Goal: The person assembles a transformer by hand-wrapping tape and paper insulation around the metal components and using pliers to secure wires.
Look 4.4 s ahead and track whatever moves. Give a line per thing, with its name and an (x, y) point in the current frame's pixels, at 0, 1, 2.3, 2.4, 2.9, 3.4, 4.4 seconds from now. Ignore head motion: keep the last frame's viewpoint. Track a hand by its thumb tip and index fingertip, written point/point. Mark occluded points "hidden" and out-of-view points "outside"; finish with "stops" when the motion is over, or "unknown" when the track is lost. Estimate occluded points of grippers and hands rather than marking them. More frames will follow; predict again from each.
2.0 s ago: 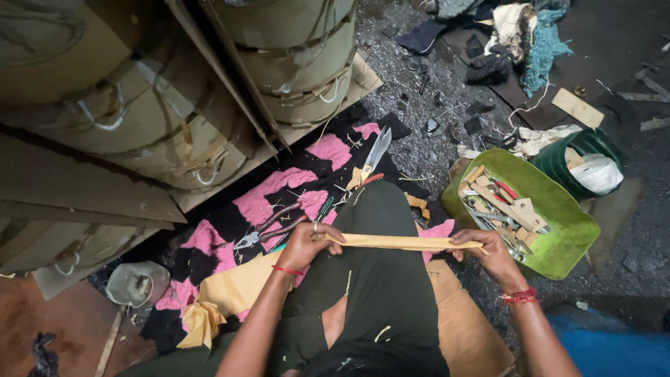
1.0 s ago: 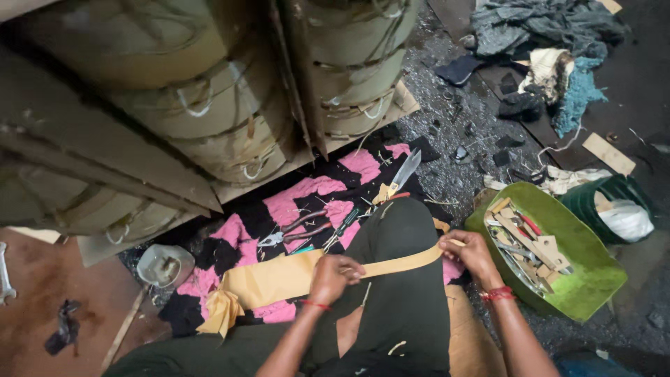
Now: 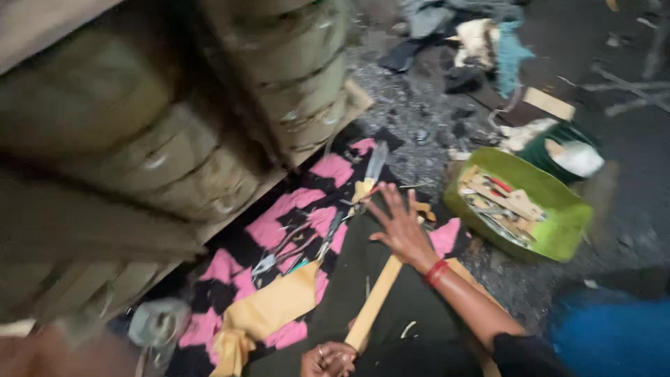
narrow tan paper strip: (375, 301) outside (336, 253) (347, 219) (368, 160) (313, 110) (316, 112)
left hand: (350, 343)/(352, 339) outside (307, 218)/(277, 196) (311, 184)/(286, 162) (309, 105)/(305, 94) (301, 112)/(292, 93) (306, 116)/(301, 104)
right hand: (371, 241)/(367, 203) (193, 375)/(146, 375) (310, 210)/(300, 210) (331, 169)/(323, 176) (333, 103)/(324, 99) (319, 114)/(316, 114) (322, 111)/(318, 105)

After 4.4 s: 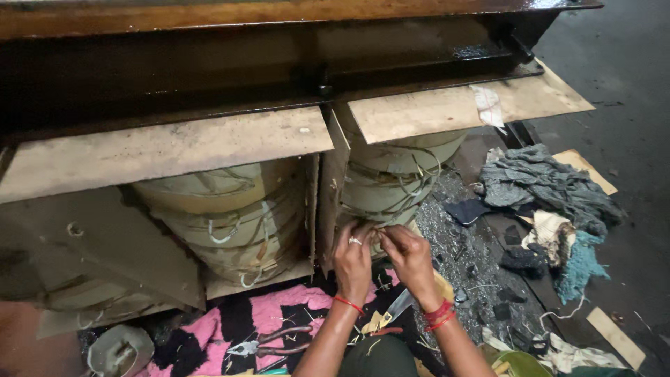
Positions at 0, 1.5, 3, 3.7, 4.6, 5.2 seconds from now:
narrow tan paper strip: (378, 237) (383, 289) (379, 244) (412, 213) (412, 268) (355, 246)
right hand: (384, 238)/(384, 230) (393, 240)/(396, 221) (392, 240)/(388, 249) (392, 225)/(394, 219) (421, 286)/(427, 282) (420, 228)/(407, 232)

